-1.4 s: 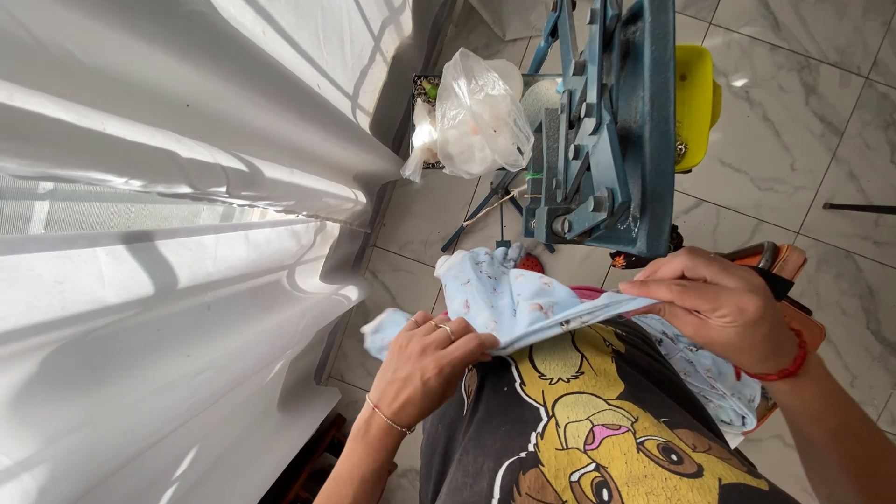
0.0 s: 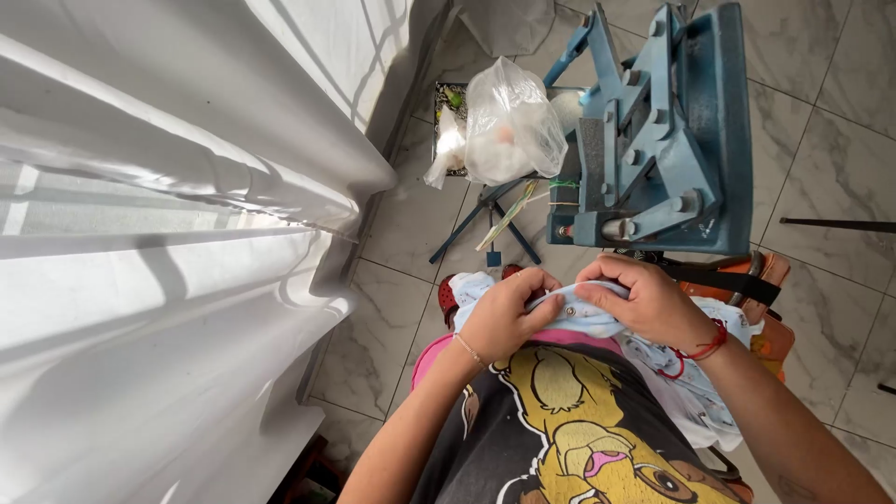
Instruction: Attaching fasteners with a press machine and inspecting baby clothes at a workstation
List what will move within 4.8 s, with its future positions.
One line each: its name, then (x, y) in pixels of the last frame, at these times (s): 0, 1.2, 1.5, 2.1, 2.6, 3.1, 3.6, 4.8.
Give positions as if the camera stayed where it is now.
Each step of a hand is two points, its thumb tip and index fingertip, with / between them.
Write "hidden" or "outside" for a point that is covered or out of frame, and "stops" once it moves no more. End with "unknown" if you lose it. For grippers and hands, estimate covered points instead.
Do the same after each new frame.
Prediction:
light blue printed baby garment: (560, 308) (529, 247) (525, 241) (552, 296) (555, 264) (548, 285) (551, 283) (549, 290)
left hand: (560, 299)/(555, 294) (557, 241)/(549, 241) (554, 232)/(546, 232) (587, 297)/(587, 290) (613, 292)/(599, 289) (612, 291)/(598, 294) (615, 304)/(598, 307) (610, 308)/(595, 308)
right hand: (576, 289)/(577, 289) (572, 216)/(574, 226) (573, 222)/(579, 230) (597, 303)/(598, 295) (620, 289)/(618, 283) (626, 284)/(614, 287) (657, 79)/(660, 95) (591, 246)/(584, 246)

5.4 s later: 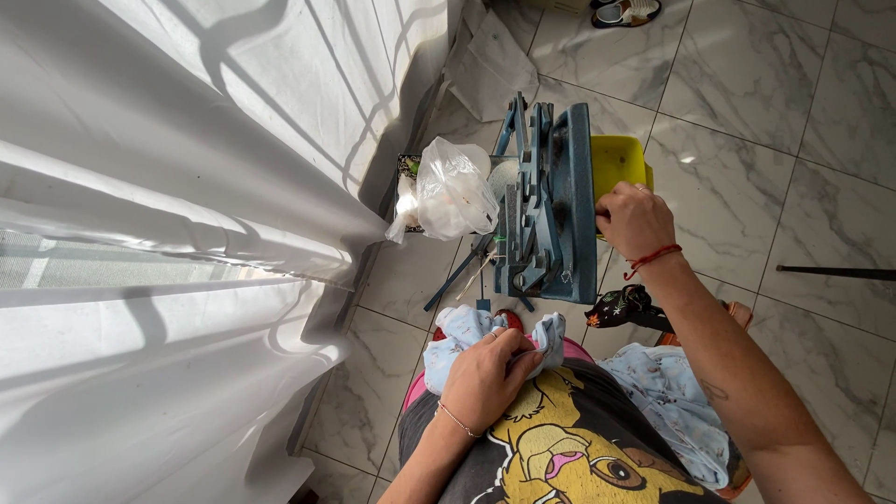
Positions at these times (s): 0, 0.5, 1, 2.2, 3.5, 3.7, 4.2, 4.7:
light blue printed baby garment: (483, 336) (479, 337) (477, 339) (473, 341) (463, 344) (458, 346) (530, 348) (470, 362)
left hand: (537, 356)/(526, 356) (535, 357)/(524, 359) (536, 359)/(524, 359) (534, 360)/(522, 359) (531, 360)/(525, 357) (525, 358)/(523, 353) (465, 377)/(463, 377) (394, 371)/(404, 380)
right hand: (596, 217)/(601, 213) (595, 213)/(607, 208) (598, 210)/(606, 205) (597, 213)/(608, 208) (524, 297)/(531, 264) (526, 388)/(518, 351) (599, 408)/(596, 393) (469, 400)/(462, 378)

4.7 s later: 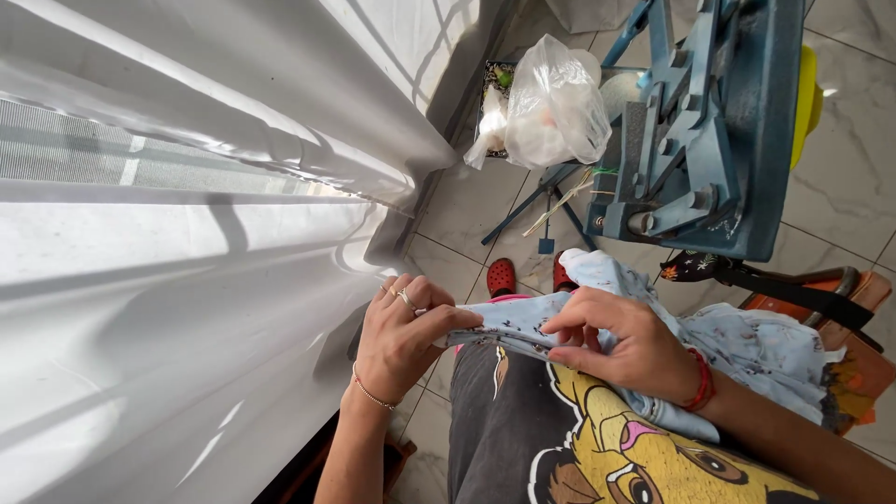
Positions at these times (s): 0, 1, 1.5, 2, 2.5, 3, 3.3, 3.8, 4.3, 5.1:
light blue printed baby garment: (553, 311) (565, 303) (587, 263) (593, 251) (595, 261) (589, 289) (613, 346) (664, 307) (653, 314) (455, 259)
left hand: (468, 311)/(478, 321) (555, 298)/(552, 293) (591, 229)/(585, 230) (594, 223)/(585, 224) (591, 227)/(587, 226) (574, 332)/(585, 295) (608, 332)/(607, 325) (651, 339)/(629, 332) (552, 273)/(558, 302) (438, 281)/(433, 242)
right hand: (546, 351)/(540, 327) (583, 285)/(574, 288) (631, 231)/(626, 235) (639, 214)/(628, 223) (639, 226)/(629, 233) (595, 293)/(600, 282) (619, 320)/(603, 321) (640, 347)/(643, 333) (669, 362)/(665, 356) (603, 371)/(591, 330)

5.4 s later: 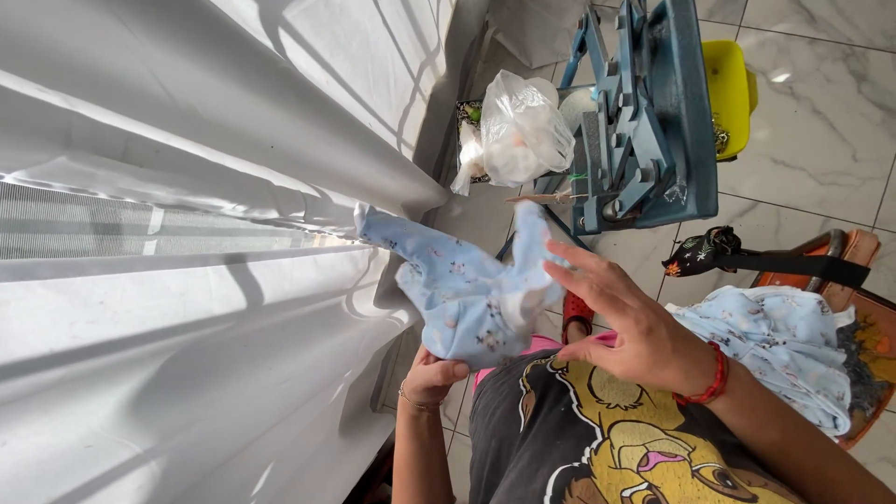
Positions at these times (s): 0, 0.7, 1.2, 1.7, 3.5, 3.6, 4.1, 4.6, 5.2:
light blue printed baby garment: (469, 297) (518, 297) (527, 295) (542, 280) outside outside outside outside (837, 358)
light blue printed baby garment: (773, 347) (773, 347) (773, 347) (773, 347) (773, 347) (773, 347) (799, 368) outside (843, 337)
left hand: (461, 373)/(460, 322) (434, 295)/(431, 268) (443, 290)/(443, 267) (451, 286)/(451, 268) (734, 352)/(749, 354) (740, 366)/(742, 353) (744, 364)/(737, 350) outside (855, 414)/(804, 350)
right hand: (557, 353)/(549, 267) (630, 322)/(616, 293) (636, 326)/(629, 290) (653, 307)/(653, 278) outside outside outside outside (879, 337)/(843, 361)

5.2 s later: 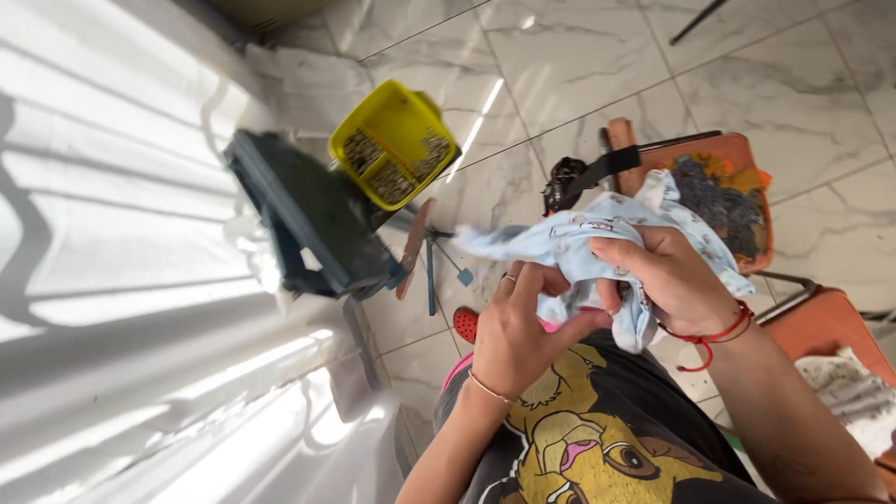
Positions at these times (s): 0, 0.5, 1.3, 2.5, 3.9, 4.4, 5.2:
light blue printed baby garment: (588, 252) (520, 279) (490, 339) (482, 353) (453, 340) (450, 344) (461, 302)
left hand: (606, 320)/(556, 290) (523, 316)/(498, 312) (481, 346)/(476, 363) (472, 393)/(467, 408) (443, 382)/(464, 379) (456, 381)/(463, 383) (484, 332)/(467, 337)
right hand: (595, 244)/(593, 275) (574, 208)/(591, 163) (517, 346)/(539, 360) (510, 385)/(544, 386) (490, 394)/(506, 377) (482, 390)/(493, 387) (503, 307)/(519, 297)

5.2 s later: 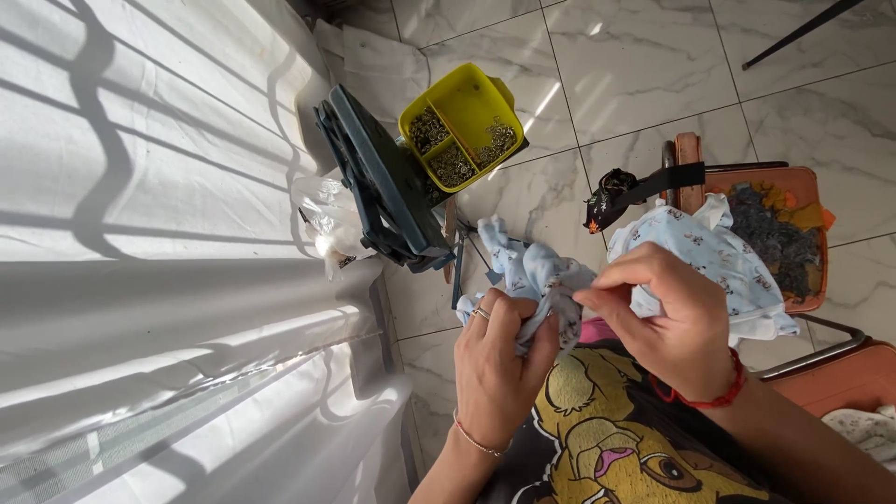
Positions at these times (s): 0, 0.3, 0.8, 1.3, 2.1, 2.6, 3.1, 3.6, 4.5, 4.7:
light blue printed baby garment: (535, 283) (541, 284) (546, 297) (535, 301) (506, 307) (549, 299) (587, 289) (610, 314) outside outside
left hand: (550, 318)/(531, 320) (567, 323)/(554, 318) (554, 333)/(546, 326) (554, 332)/(545, 329) (537, 335)/(528, 330) (549, 331)/(541, 345) (534, 320)/(523, 335) (562, 335)/(554, 349) outside outside
right hand: (579, 294)/(597, 286) (579, 315)/(568, 311) (569, 325)/(558, 314) (570, 327)/(555, 316) (556, 330)/(546, 323) (571, 339)/(563, 333) (591, 337)/(595, 336) (647, 342)/(649, 336) (781, 501)/(810, 490) outside

